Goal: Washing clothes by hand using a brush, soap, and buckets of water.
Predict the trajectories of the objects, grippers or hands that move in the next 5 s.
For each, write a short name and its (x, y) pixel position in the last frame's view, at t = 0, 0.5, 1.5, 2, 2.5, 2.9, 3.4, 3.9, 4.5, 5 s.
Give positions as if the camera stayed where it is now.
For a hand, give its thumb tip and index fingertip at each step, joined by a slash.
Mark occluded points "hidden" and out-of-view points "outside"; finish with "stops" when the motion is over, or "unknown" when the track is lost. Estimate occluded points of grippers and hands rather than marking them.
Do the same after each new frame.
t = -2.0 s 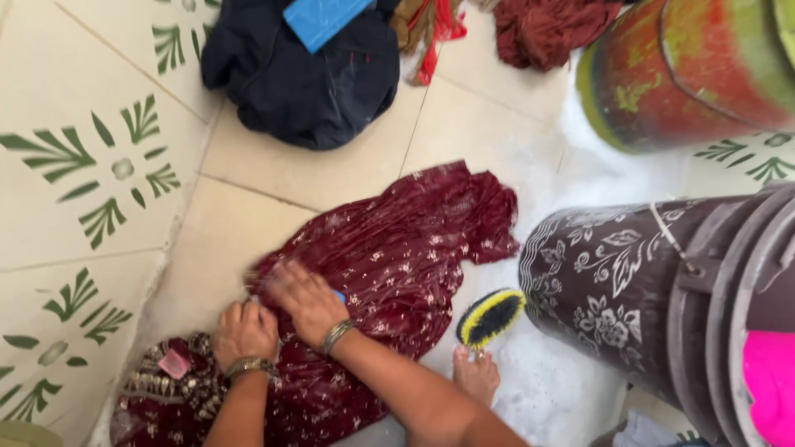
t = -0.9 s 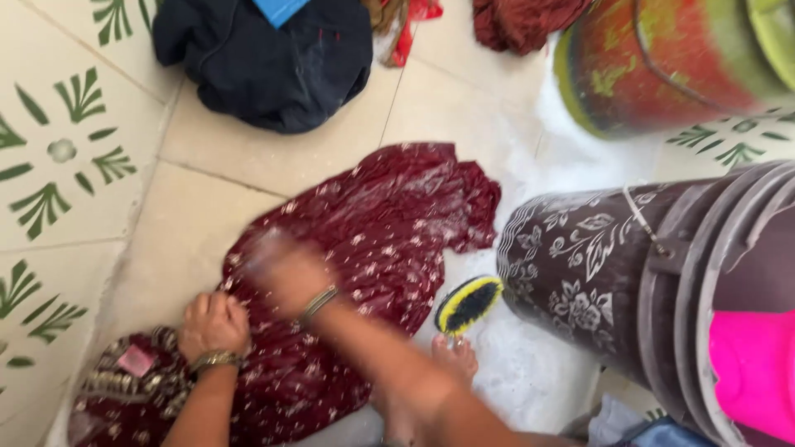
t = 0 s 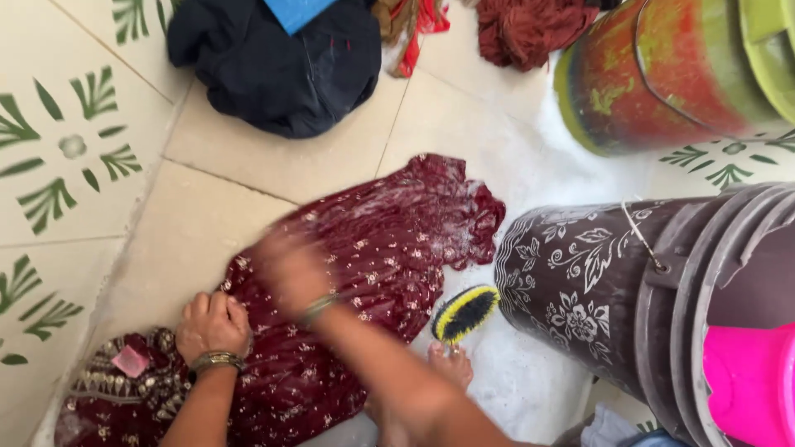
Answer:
maroon floral dress: (342, 286) (313, 303) (315, 304) (316, 297) (316, 305) (311, 311) (309, 311) (312, 309) (307, 362) (287, 342)
thin blue soap bar: hidden hidden hidden hidden hidden hidden (370, 221) (357, 243) (340, 272) (385, 327)
left hand: (229, 300)/(223, 307) (227, 303)/(221, 311) (231, 297)/(225, 304) (233, 296)/(226, 302) (233, 300)/(226, 306) (234, 297)/(227, 303) (234, 293)/(227, 299) (239, 293)/(231, 298) (319, 242)/(326, 248) (206, 328)/(119, 338)
right hand: (306, 238)/(294, 238) (347, 236)/(347, 231) (406, 224)/(409, 206) (402, 221)/(405, 210) (420, 196)/(419, 196) (376, 199)/(379, 200) (371, 240)/(353, 224) (333, 239)/(314, 235) (328, 298)/(327, 240) (347, 333)/(316, 300)

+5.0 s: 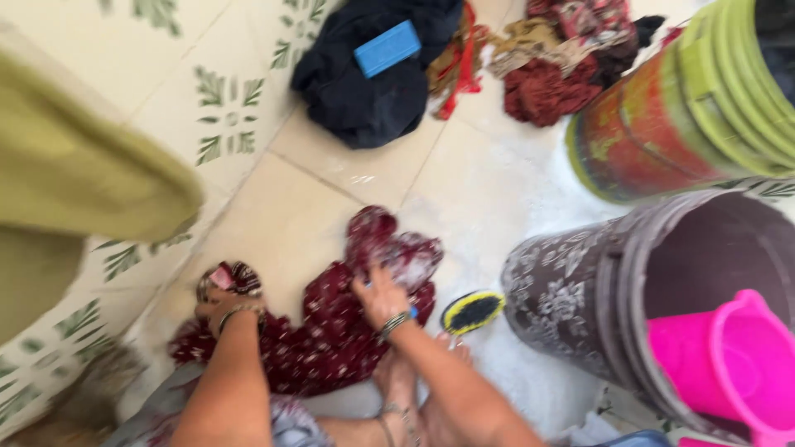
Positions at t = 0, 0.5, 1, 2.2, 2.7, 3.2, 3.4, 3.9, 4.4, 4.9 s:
maroon floral dress: (329, 317) (418, 168) (384, 240) (406, 239) (395, 242) (397, 242) (398, 232) (371, 237) (388, 237) (387, 242)
thin blue soap bar: (410, 312) hidden hidden (387, 255) (363, 262) (369, 250) (371, 245) (396, 162) (367, 85) (367, 85)
left hand: (269, 297)/(207, 292) (331, 165)/(323, 143) (258, 269)/(202, 295) (347, 261)/(334, 232) (313, 267)/(296, 238) (318, 275)/(303, 245) (316, 274)/(299, 243) (311, 265)/(296, 234) (309, 272)/(294, 239) (310, 274)/(296, 245)
right hand: (379, 311)/(359, 281) (539, 176)/(560, 159) (433, 230)/(434, 220) (375, 227)/(369, 221) (352, 247)/(348, 222) (369, 248)/(362, 238) (387, 257)/(368, 248) (404, 160)/(407, 135) (331, 255)/(345, 222) (325, 262)/(349, 221)

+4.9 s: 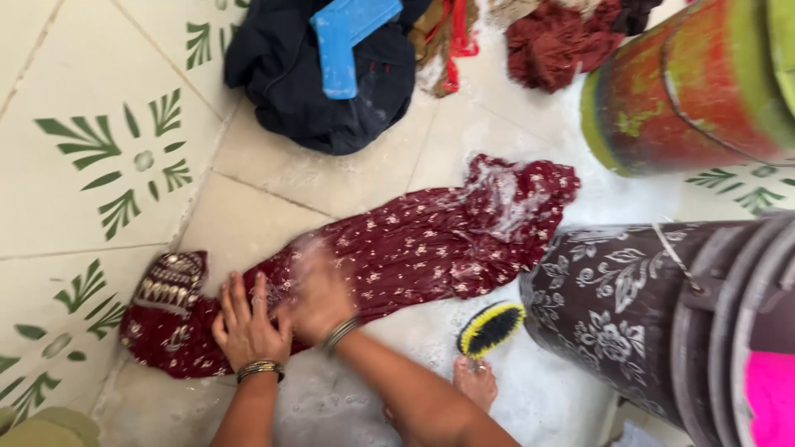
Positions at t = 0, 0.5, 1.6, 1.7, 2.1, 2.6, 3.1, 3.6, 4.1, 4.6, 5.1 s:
maroon floral dress: (373, 258) (366, 266) outside outside (468, 333) (649, 94) (382, 217) (365, 227) (373, 232) (377, 238) (399, 229)
thick ridged blue soap bar: (358, 16) (358, 16) (358, 16) (358, 16) (358, 16) (358, 16) (358, 16) (341, 13) (415, 182) (405, 195) (357, 177)
left hand: (283, 309)/(259, 277) (284, 300)/(256, 264) outside/(414, 436) outside/(385, 413) (342, 307)/(329, 255) (287, 64)/outside (291, 300)/(244, 276) (307, 324)/(243, 268) (304, 331)/(240, 268) (295, 366)/(245, 286) (294, 368)/(251, 285)
right hand: (299, 293)/(323, 239) (419, 258)/(449, 230) outside/(452, 413) outside/(501, 427) (672, 297)/(677, 257) outside (434, 264)/(435, 251) (342, 29)/outside (396, 182)/(433, 153) (380, 206)/(399, 203) (343, 211)/(345, 193)

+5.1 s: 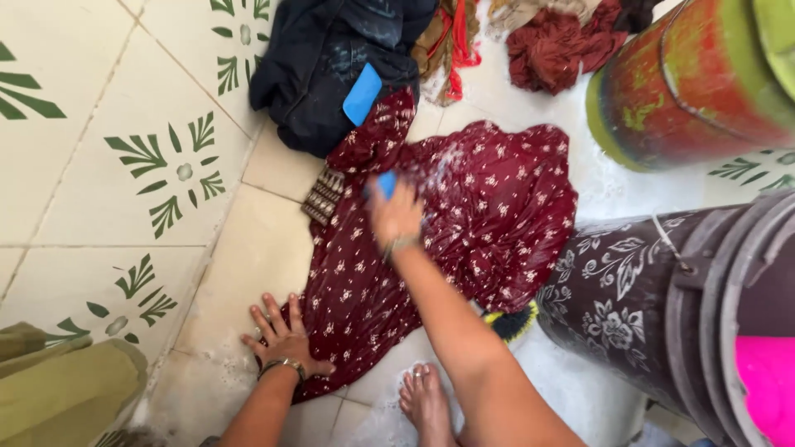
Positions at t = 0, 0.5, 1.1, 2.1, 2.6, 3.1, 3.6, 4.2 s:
maroon floral dress: (429, 236) (434, 220) (410, 233) (388, 234) (377, 249) (407, 207) (407, 210) (423, 215)
thick ridged blue soap bar: (385, 187) (499, 233) (353, 263) (352, 85) stops
yellow and black scrub brush: (509, 323) (509, 323) (509, 323) (509, 323) (509, 323) (509, 323) (487, 295) (510, 253)
left hand: (333, 375)/(290, 295) (346, 282)/(312, 218) (288, 319)/(281, 295) (331, 349)/(271, 283) (339, 352)/(275, 286) (366, 343)/(305, 270) (406, 302)/(400, 265) (350, 312)/(324, 276)
right hand: (374, 220)/(374, 203) (479, 242)/(482, 218) (357, 278)/(343, 261) (522, 149)/(551, 142) (485, 162)/(494, 143) (488, 317)/(495, 274) (498, 318)/(487, 275) (490, 271)/(497, 238)

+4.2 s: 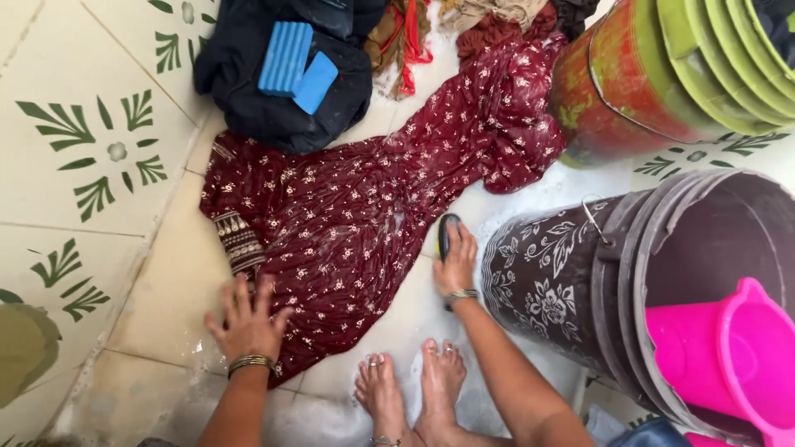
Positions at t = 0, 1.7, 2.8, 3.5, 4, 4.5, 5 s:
maroon floral dress: (366, 205) (391, 210) (373, 224) (350, 234) (357, 232) (351, 235) (368, 224)
yellow and black scrub brush: (448, 237) (316, 250) (325, 238) (449, 187) (394, 157) (362, 244) (295, 270)
left hand: (293, 304)/(266, 269) (284, 334)/(263, 298) (201, 346)/(175, 328) (276, 354)/(201, 297) (283, 361)/(206, 296) (269, 355)/(197, 288) (280, 342)/(216, 288)
right hand: (433, 257)/(438, 224) (342, 254)/(335, 231) (342, 265)/(327, 253) (438, 178)/(429, 194) (389, 176)/(379, 181) (356, 262)/(344, 246) (308, 290)/(286, 274)

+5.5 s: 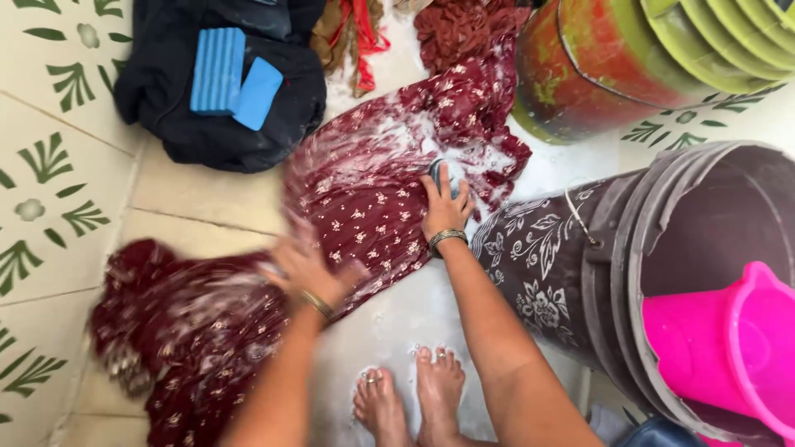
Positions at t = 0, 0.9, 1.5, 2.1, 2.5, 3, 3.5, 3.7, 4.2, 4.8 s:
maroon floral dress: (342, 230) (293, 266) (276, 256) (306, 284) (380, 186) (419, 165) (354, 204) (344, 213) (349, 218) (348, 237)
yellow and black scrub brush: (445, 179) (265, 289) (404, 279) (453, 389) (453, 389) (420, 317) (276, 305) (317, 248) (302, 238) (345, 123)
left hand: (355, 267)/(296, 225) (173, 356)/(159, 351) (271, 307)/(226, 253) (278, 367)/(276, 313) (409, 182)/(399, 109) (341, 218)/(313, 223) (235, 293)/(194, 287) (236, 306)/(199, 285) (289, 326)/(259, 287) (286, 344)/(273, 303)
right hand: (436, 215)/(423, 175) (304, 284)/(287, 260) (414, 276)/(378, 257) (349, 255)/(334, 229) (406, 174)/(397, 157) (413, 323)/(401, 257) (300, 332)/(288, 288) (343, 269)/(348, 244) (326, 254)/(303, 237) (348, 164)/(355, 114)

